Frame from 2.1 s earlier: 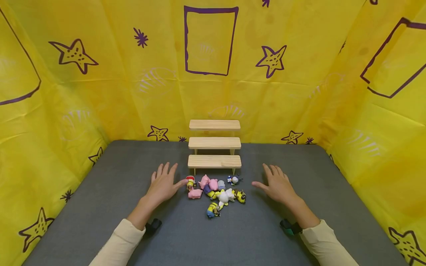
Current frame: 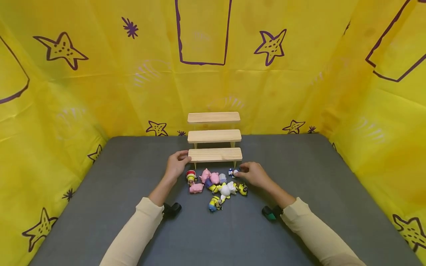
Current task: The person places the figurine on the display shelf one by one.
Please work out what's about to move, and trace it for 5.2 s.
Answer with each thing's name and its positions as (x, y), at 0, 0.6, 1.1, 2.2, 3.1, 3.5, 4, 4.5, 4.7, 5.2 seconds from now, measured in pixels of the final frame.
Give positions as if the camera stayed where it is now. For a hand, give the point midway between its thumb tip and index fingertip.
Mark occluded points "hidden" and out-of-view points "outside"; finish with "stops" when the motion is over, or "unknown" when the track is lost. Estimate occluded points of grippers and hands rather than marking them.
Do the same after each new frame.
dark purple and white figurine: (234, 172) (233, 174) (235, 169) (216, 147) (195, 151) stops
right hand: (235, 172) (235, 174) (236, 169) (214, 145) (193, 152) (188, 150) (188, 147) (215, 151) (226, 160) (240, 182)

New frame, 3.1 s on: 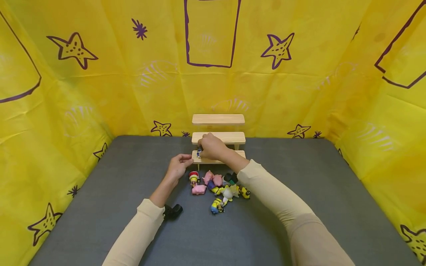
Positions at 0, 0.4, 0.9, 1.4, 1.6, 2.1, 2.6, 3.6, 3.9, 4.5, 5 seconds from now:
yellow and black figurine: (245, 193) (245, 193) (245, 193) (245, 193) (245, 193) (245, 193) (244, 192) (245, 192) (247, 191) (245, 181) (242, 169)
right hand: (198, 152) (193, 150) (192, 148) (219, 152) (230, 162) (244, 184) (246, 195) (244, 200) (244, 196) (245, 185) (242, 170)

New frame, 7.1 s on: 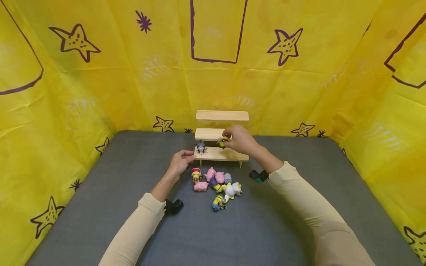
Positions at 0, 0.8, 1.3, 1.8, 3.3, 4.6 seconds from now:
right hand: (221, 141) (213, 146) (213, 146) (213, 146) (227, 193) (225, 190)

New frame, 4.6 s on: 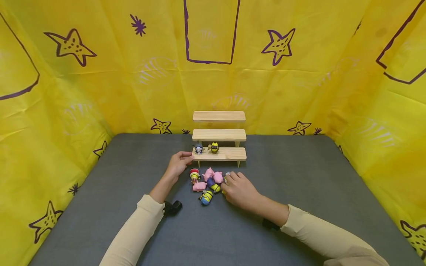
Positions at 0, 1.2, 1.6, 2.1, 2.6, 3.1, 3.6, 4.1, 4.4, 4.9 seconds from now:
white and yellow long-eared figurine: hidden (235, 183) (239, 180) (239, 174) (239, 164) (236, 150) (230, 146) stops
right hand: (223, 190) (234, 183) (238, 179) (241, 172) (243, 161) (239, 148) (233, 142) stops

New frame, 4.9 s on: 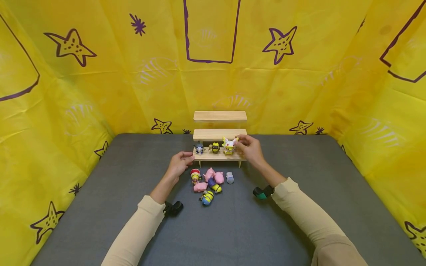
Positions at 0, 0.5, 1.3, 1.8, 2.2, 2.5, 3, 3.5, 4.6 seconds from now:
small gray-blue figurine: (230, 177) (230, 177) (230, 177) (230, 177) (230, 177) (229, 178) (230, 179) (230, 178) (236, 168)
right hand: (232, 141) (233, 141) (242, 148) (236, 162) (230, 176) (229, 181) (228, 183) (227, 180) (234, 169)

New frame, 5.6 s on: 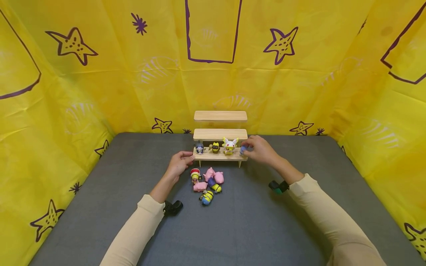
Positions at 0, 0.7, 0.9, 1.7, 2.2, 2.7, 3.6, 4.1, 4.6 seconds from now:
right hand: (241, 150) (240, 147) (240, 146) (233, 157) (217, 182) (214, 194) (217, 190) stops

